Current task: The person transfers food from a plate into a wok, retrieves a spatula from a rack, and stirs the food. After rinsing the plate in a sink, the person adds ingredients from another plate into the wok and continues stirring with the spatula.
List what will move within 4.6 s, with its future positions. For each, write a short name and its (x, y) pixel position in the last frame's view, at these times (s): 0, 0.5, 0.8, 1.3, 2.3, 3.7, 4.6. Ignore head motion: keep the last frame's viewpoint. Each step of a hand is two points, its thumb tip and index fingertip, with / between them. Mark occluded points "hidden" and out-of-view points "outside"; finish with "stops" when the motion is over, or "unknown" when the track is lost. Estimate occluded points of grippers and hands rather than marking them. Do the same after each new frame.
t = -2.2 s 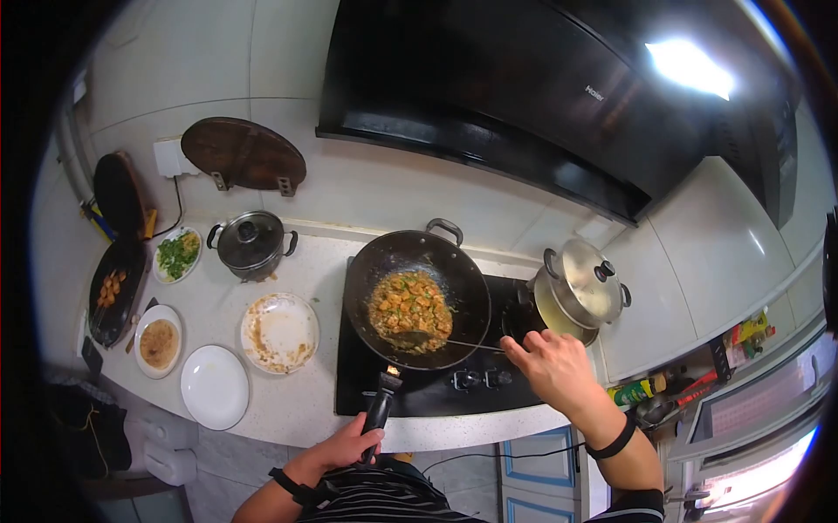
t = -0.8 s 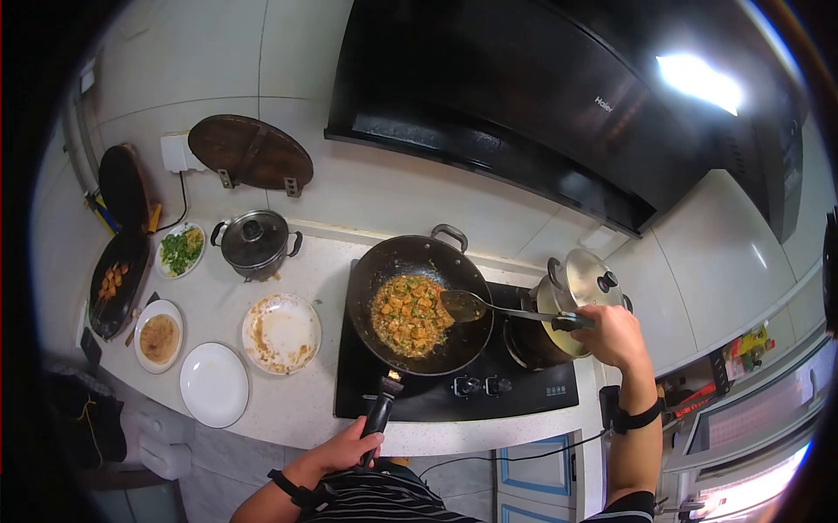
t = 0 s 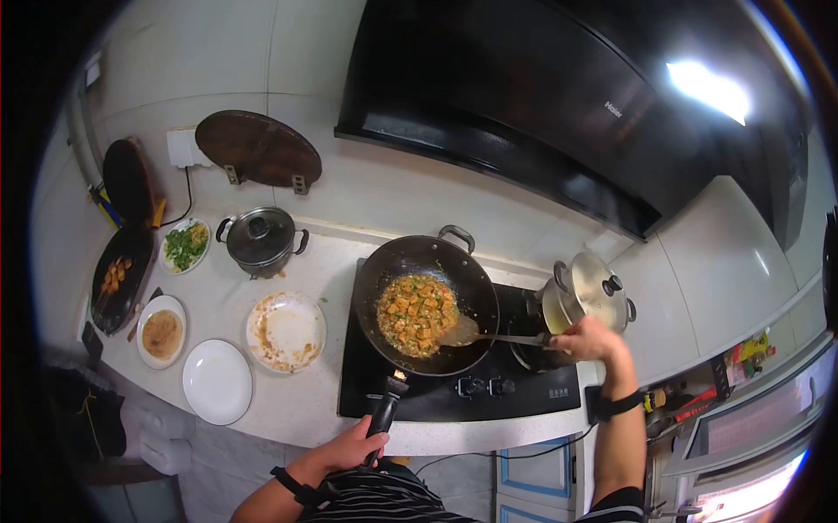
metal spatula with teal handle: (500, 337) (458, 333) (478, 325) (510, 320) (438, 337) (500, 341) (503, 326)
right hand: (551, 343)/(563, 348) (480, 361)/(484, 372) (512, 365)/(513, 373) (549, 366)/(558, 353) (469, 365)/(470, 383) (542, 359)/(546, 368) (552, 372)/(556, 360)

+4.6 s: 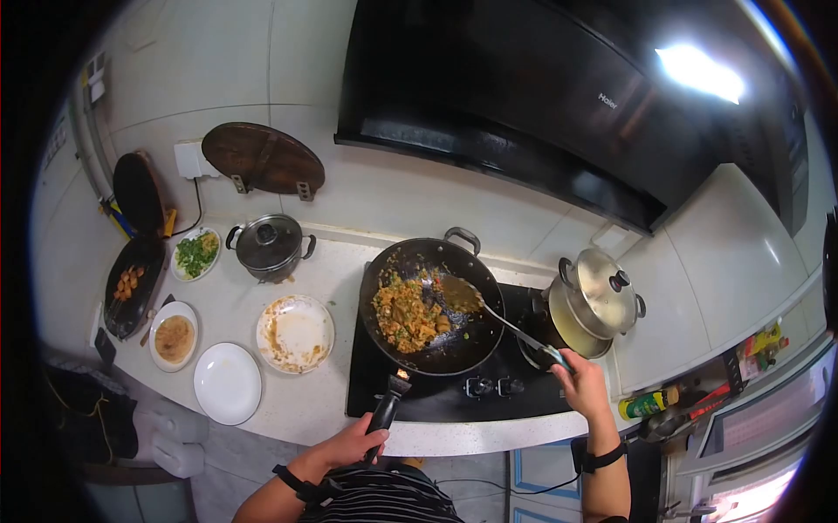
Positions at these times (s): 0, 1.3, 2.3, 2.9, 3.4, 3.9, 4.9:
metal spatula with teal handle: (505, 323) (515, 327) (488, 339) (504, 352) (449, 337) (480, 338) (449, 308)
right hand: (555, 368)/(560, 357) (569, 340)/(574, 346) (565, 370)/(565, 350) (561, 350)/(567, 362) (483, 370)/(478, 383) (517, 384)/(521, 378) (487, 365)/(487, 341)

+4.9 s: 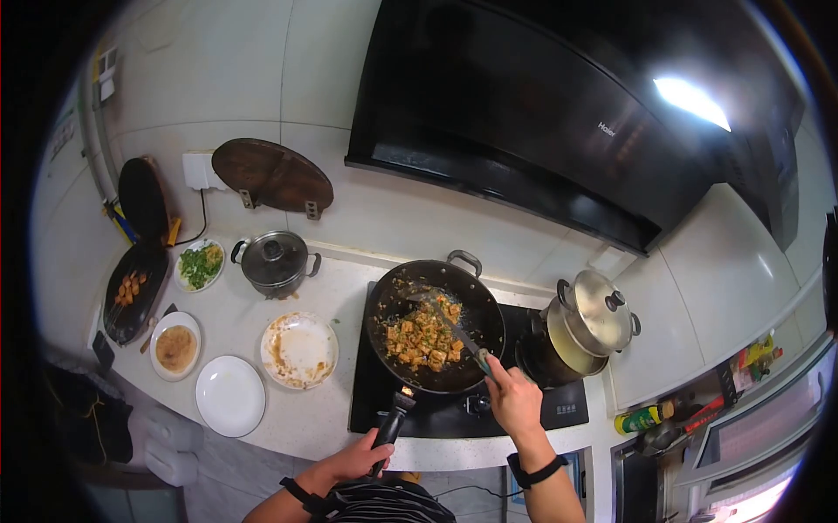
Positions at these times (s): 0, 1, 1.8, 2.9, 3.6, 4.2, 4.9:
metal spatula with teal handle: (454, 328) (480, 357) (467, 354) (478, 367) (501, 380) (514, 363) (506, 351)
right hand: (491, 382)/(491, 360) (510, 402)/(517, 388) (497, 391)/(497, 370) (540, 405)/(533, 388) (557, 409)/(558, 389) (556, 399)/(559, 382) (525, 387)/(529, 384)

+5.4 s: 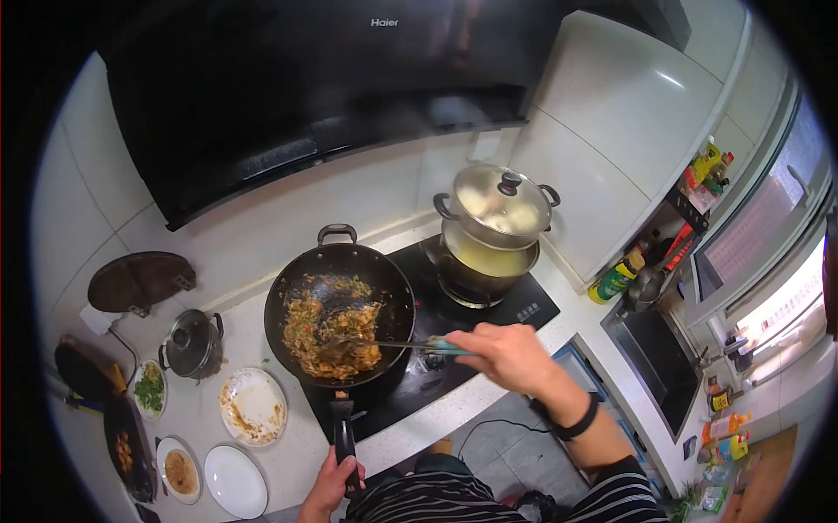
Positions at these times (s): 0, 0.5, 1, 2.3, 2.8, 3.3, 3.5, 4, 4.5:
metal spatula with teal handle: (395, 344) (396, 333) (388, 334) (377, 304) (405, 335) (371, 330) (392, 348) (397, 316) (403, 341)
right hand: (464, 360)/(453, 340) (455, 362)/(443, 349) (444, 365)/(440, 341) (415, 336)/(421, 324) (472, 346)/(460, 327) (407, 355)/(408, 345) (455, 360)/(446, 340) (442, 337)/(444, 322) (480, 362)/(467, 337)

